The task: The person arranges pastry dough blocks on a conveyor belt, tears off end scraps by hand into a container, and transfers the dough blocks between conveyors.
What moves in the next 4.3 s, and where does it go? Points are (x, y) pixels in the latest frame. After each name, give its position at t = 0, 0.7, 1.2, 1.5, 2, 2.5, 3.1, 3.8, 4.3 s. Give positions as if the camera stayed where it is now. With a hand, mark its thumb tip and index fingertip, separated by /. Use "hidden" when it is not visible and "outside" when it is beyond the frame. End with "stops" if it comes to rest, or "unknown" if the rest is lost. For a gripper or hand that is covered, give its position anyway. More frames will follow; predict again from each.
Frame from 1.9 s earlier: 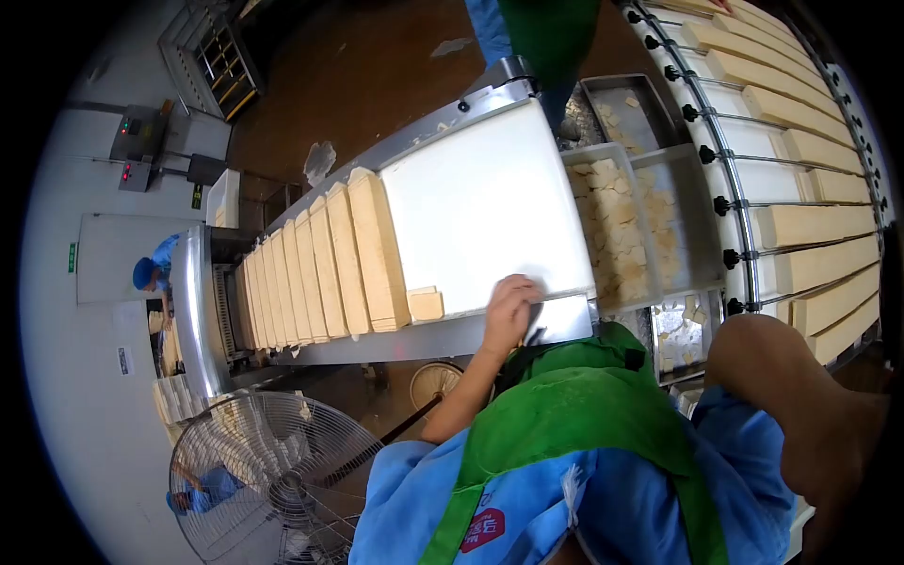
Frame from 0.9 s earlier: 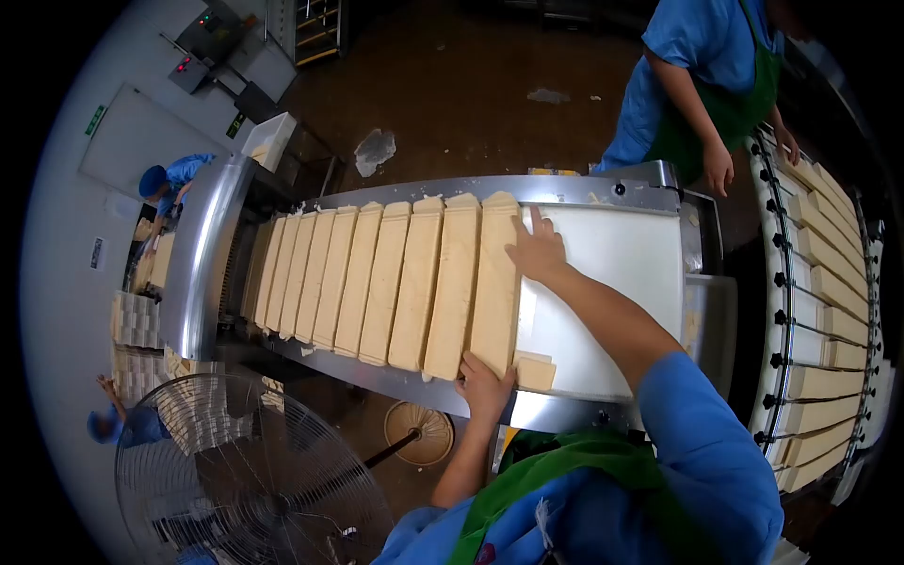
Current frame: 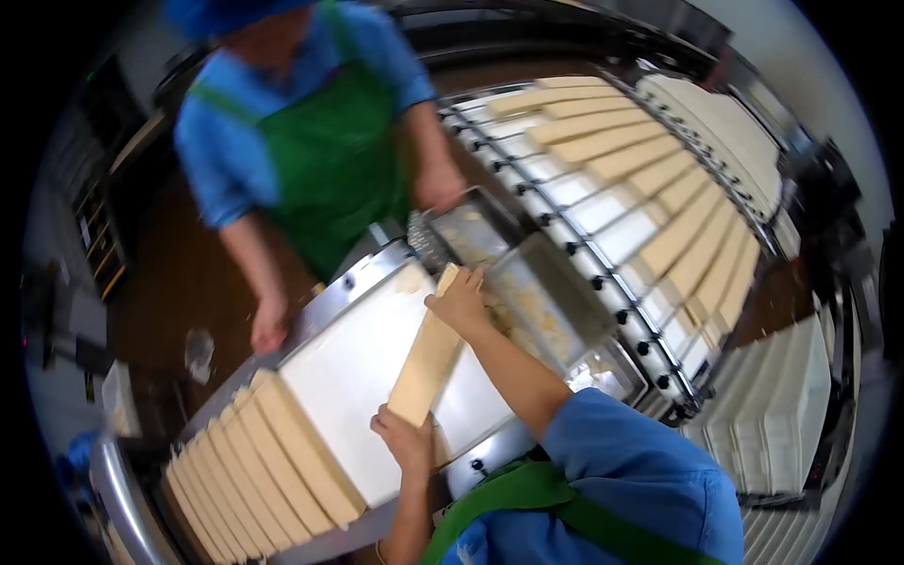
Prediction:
long pastry dough block: (428, 350) (616, 241) (629, 231) (635, 226) (650, 216) stops
long pastry dough block: (280, 459) (280, 459) (280, 459) (280, 459) (280, 459) (280, 459) (307, 434) (313, 437) (405, 362)
small dough end scrap: hidden (598, 252) (608, 245) (612, 241) (594, 263) hidden hidden hidden hidden
left hand: (427, 416)/(390, 404) (602, 270)/(592, 234) (616, 262)/(607, 231) (617, 254)/(612, 229) (591, 281)/(587, 257) (436, 420)/(412, 417) (368, 485)/(333, 497) (369, 473)/(333, 489) (418, 431)/(376, 422)
right hand: (430, 298)/(465, 267) (641, 210)/(649, 218) (653, 205)/(657, 208) (661, 208)/(668, 202) (605, 244)/(606, 223) (559, 291)/(555, 275) (397, 390)/(388, 380) (268, 405)/(267, 376) (394, 315)/(423, 277)

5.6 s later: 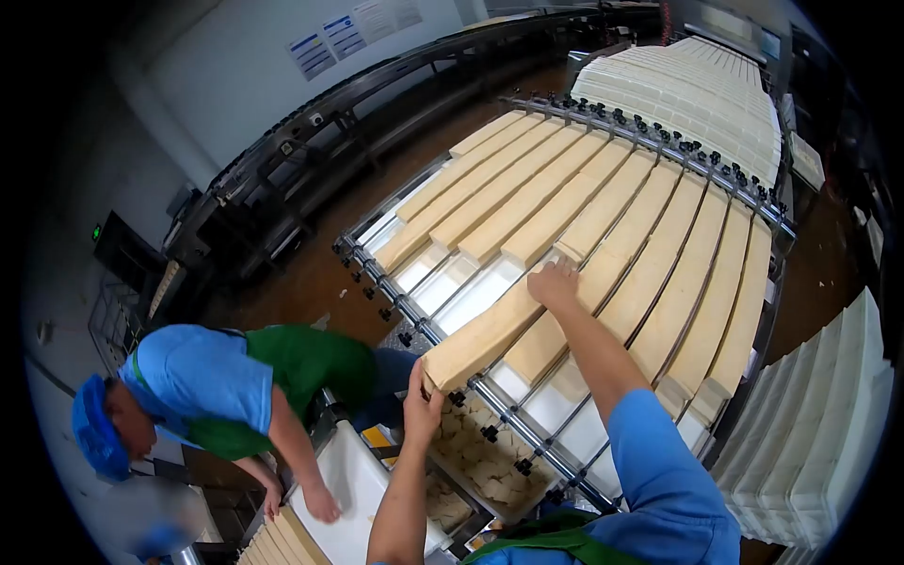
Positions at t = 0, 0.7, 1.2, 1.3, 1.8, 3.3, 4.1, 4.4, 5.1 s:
long pastry dough block: (483, 339) (533, 297) (516, 310) stops
long pastry dough block: hidden hidden hidden hidden (296, 557) (296, 557) (297, 558) (299, 556) (329, 534)
small dough end scrap: (428, 381) (428, 408) (419, 522) (418, 532) hidden hidden hidden hidden hidden
left hand: (438, 388)/(418, 358) (434, 423)/(413, 403) (426, 523)/(417, 512) (425, 530)/(416, 521) outside unknown
right hand: (536, 273)/(554, 263) (461, 376)/(456, 353) (463, 431)/(462, 410) (463, 428)/(465, 413) (476, 427)/(475, 422) unknown

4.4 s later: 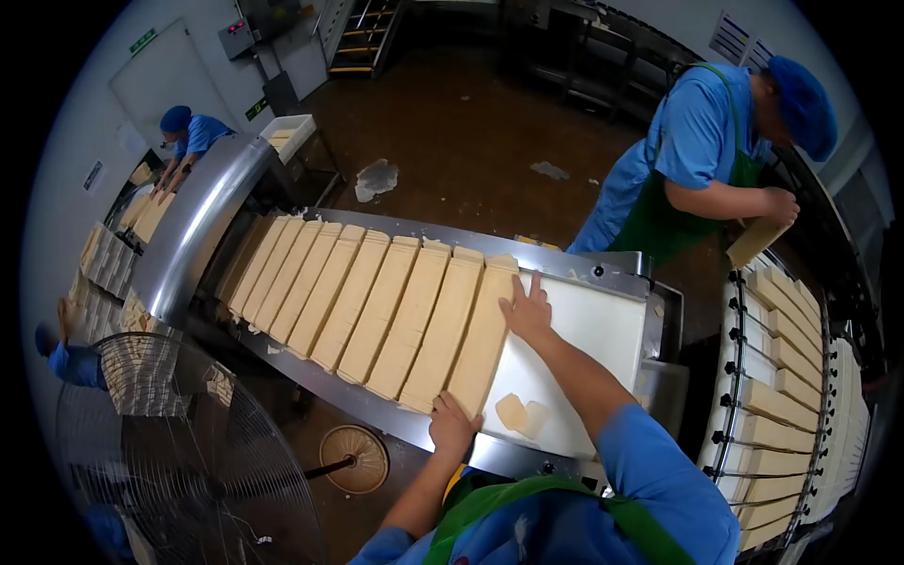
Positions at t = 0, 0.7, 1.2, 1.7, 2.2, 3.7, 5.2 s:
long pastry dough block: (480, 339) (575, 371) (719, 470) (727, 556) (735, 552) (747, 544) (747, 544)
left hand: (480, 419)/(442, 396) (534, 430)/(511, 393) (648, 471)/(674, 446) outside outside (626, 495)/(627, 483) (485, 426)/(445, 412)
right hand: (503, 303)/(518, 278) (594, 325)/(629, 318) (735, 467)/(739, 479) (741, 539)/(731, 544) (743, 538)/(742, 539) (692, 488)/(715, 472) (650, 461)/(664, 442)

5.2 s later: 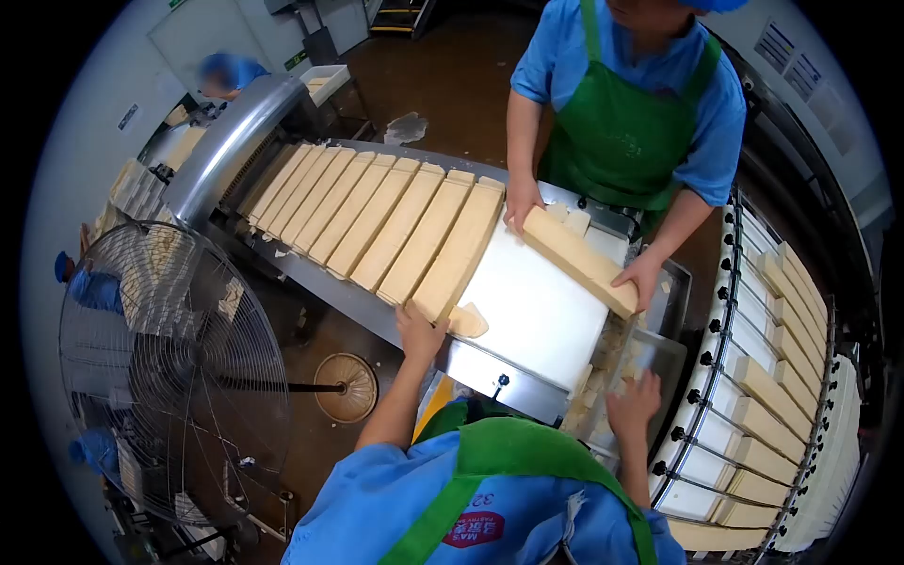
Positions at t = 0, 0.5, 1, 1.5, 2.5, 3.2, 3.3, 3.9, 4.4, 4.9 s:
long pastry dough block: (459, 250) (457, 233) (459, 235) (584, 295) (705, 512) (710, 511) (710, 511) (689, 505) (717, 509) (717, 509)
long pastry dough block: (395, 226) (395, 226) (395, 226) (395, 226) (395, 226) (395, 226) (395, 226) (395, 226) (395, 226) (457, 251)
small dough end scrap: hidden hidden hidden hidden (654, 500) (664, 501) (664, 502) (679, 488) (597, 374) hidden
left hand: (444, 323)/(409, 302) (451, 317)/(419, 295) (456, 321)/(422, 292) (519, 337)/(511, 302) (641, 505)/(662, 502) (654, 501)/(670, 504) (655, 501)/(671, 504) (668, 485)/(678, 486) (592, 374)/(593, 348) (440, 318)/(409, 295)
right hand: (610, 397)/(628, 379) (499, 264)/(515, 240) (475, 200)/(500, 189) (612, 278)/(647, 289) (723, 503)/(718, 511) (728, 510)/(728, 511) (726, 510)/(729, 511) (723, 498)/(733, 508) (705, 414)/(715, 406) (569, 301)/(570, 291)

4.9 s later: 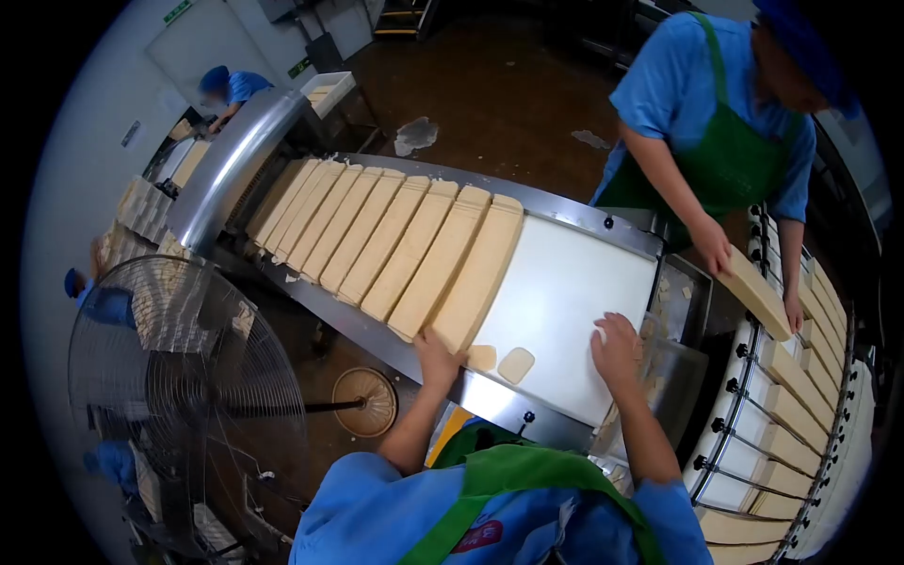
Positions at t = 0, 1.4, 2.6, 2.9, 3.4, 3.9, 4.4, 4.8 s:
long pastry dough block: (477, 275) (683, 387) (749, 509) (755, 510) (753, 509) (725, 492) (749, 500) (749, 500)
long pastry dough block: (410, 250) (410, 250) (410, 250) (410, 250) (410, 250) (410, 250) (410, 250) (475, 270)
small dough end scrap: hidden hidden (677, 474) (679, 474) (685, 472) (675, 428) (599, 403) hidden
left hand: (462, 353)/(429, 330) (610, 392)/(616, 351) (704, 509)/(729, 488) (706, 510)/(729, 488) (708, 494)/(729, 483) (692, 455)/(711, 429) (471, 351)/(437, 332) (463, 346)/(429, 326)
right hand: (597, 334)/(598, 324) (718, 384)/(737, 400) (762, 498)/(760, 504) (761, 501)/(763, 505) (766, 494)/(771, 503) (764, 485)/(768, 493) (714, 410)/(736, 401) (597, 329)/(615, 303)

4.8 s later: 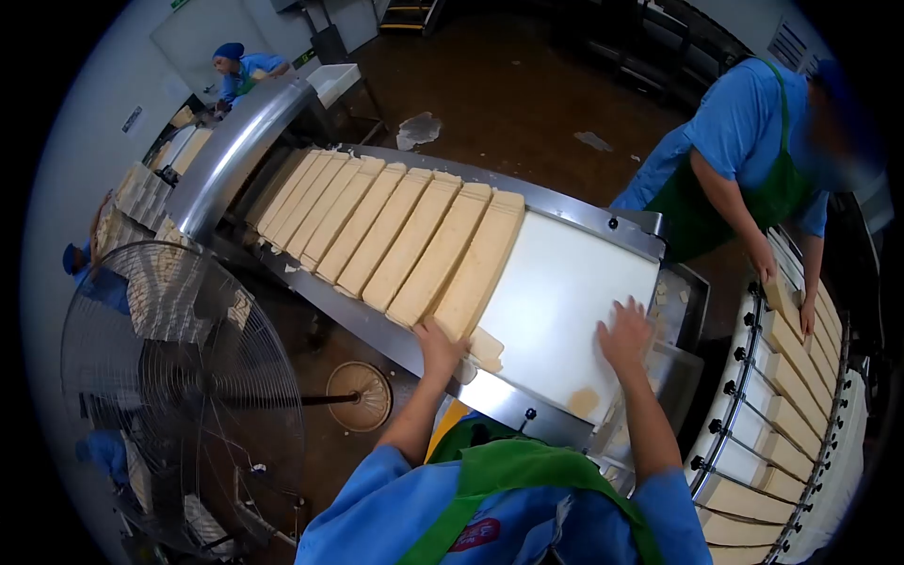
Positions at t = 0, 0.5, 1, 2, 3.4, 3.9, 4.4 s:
long pastry dough block: (480, 266) (472, 257) (534, 277) (753, 468) (736, 464) (761, 470) (761, 470)
left hand: (466, 341)/(433, 319) (471, 342)/(434, 312) (497, 352)/(472, 312) (708, 463)/(737, 444) (620, 394)/(617, 369) (458, 370)/(449, 360) (493, 356)/(472, 332)
right hand: (600, 328)/(618, 303) (493, 216)/(513, 196) (563, 243)/(600, 238) (765, 465)/(757, 473) (768, 467)/(772, 477) (719, 405)/(736, 394) (608, 338)/(625, 318)

